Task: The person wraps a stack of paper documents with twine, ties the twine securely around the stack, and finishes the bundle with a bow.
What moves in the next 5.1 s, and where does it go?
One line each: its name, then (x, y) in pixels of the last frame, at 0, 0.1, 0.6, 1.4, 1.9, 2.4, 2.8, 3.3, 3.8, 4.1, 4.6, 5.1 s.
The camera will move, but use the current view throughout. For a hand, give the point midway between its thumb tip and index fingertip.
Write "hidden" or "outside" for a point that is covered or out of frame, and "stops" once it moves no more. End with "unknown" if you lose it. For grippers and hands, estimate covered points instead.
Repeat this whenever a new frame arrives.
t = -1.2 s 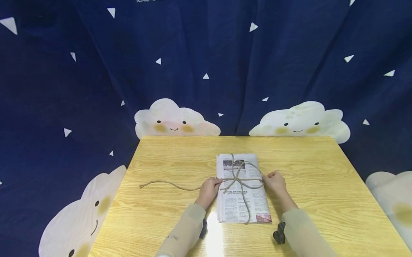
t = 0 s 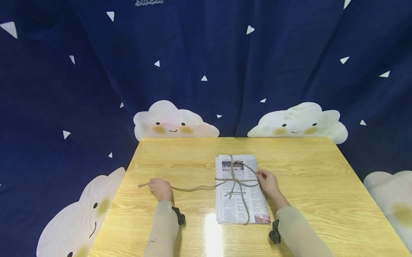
left hand: (160, 181) (160, 181) (178, 179) (225, 170) (233, 167) (237, 165) (234, 175) (233, 189) (227, 187) (218, 182) (198, 180) (186, 184)
right hand: (259, 174) (259, 174) (258, 174) (257, 172) (255, 175) (254, 179) (255, 176) (252, 170) (264, 173) (281, 170) (301, 177) (306, 187)

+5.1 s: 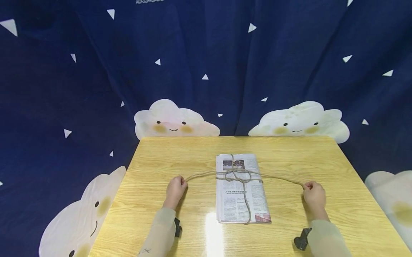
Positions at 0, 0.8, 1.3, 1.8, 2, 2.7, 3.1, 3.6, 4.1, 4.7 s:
left hand: (187, 183) (216, 170) (224, 175) (223, 174) (220, 172) (208, 172) (201, 175) (197, 179) (197, 179) (221, 179)
right hand: (307, 187) (270, 170) (260, 177) (262, 175) (265, 172) (278, 173) (284, 178) (288, 181) (288, 182) (261, 181)

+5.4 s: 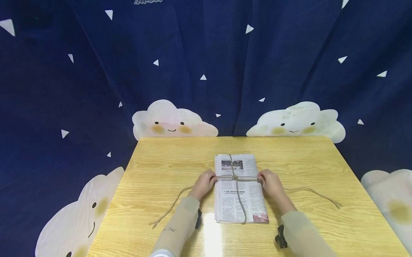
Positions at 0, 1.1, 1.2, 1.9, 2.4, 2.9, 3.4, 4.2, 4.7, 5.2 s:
left hand: (219, 179) (215, 180) (214, 179) (233, 168) (234, 174) (235, 175) (236, 179) stops
right hand: (260, 178) (260, 183) (260, 184) (260, 184) (260, 184) (260, 184) (260, 184) (313, 191) (313, 194) (278, 170)

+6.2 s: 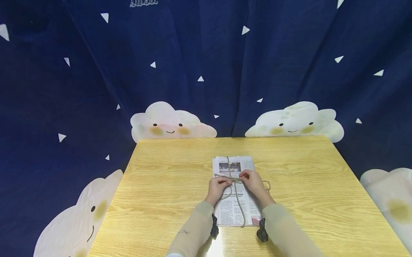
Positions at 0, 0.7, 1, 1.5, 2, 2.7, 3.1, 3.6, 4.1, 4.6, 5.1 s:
left hand: (233, 181) (233, 181) (233, 181) (233, 180) (233, 180) (235, 177) (238, 175) (239, 176) (240, 176) (225, 173) (219, 171)
right hand: (242, 177) (265, 173) (264, 174) (251, 173) (259, 172) (248, 177) (248, 177) (245, 174) stops

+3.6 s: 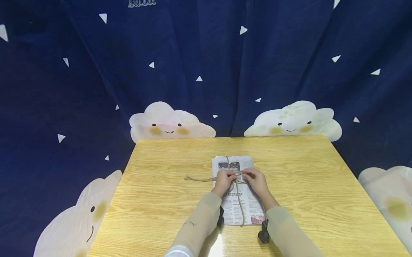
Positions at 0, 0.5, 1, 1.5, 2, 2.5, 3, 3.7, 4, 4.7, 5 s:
left hand: (238, 175) (239, 175) (225, 172) (218, 171) (221, 168) (223, 175) (224, 180) (227, 174) (224, 172) (229, 185) (224, 176)

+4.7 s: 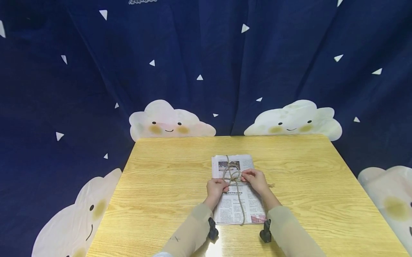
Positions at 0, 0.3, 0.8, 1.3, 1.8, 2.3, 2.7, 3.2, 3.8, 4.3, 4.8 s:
left hand: (229, 184) (224, 175) (227, 170) (226, 177) (229, 181) (224, 173) (226, 171) (226, 177) (230, 180) (226, 173) (230, 173)
right hand: (244, 174) (244, 174) (244, 174) (244, 174) (243, 174) (244, 175) (244, 176) (244, 176) (244, 177) (244, 181) (241, 190)

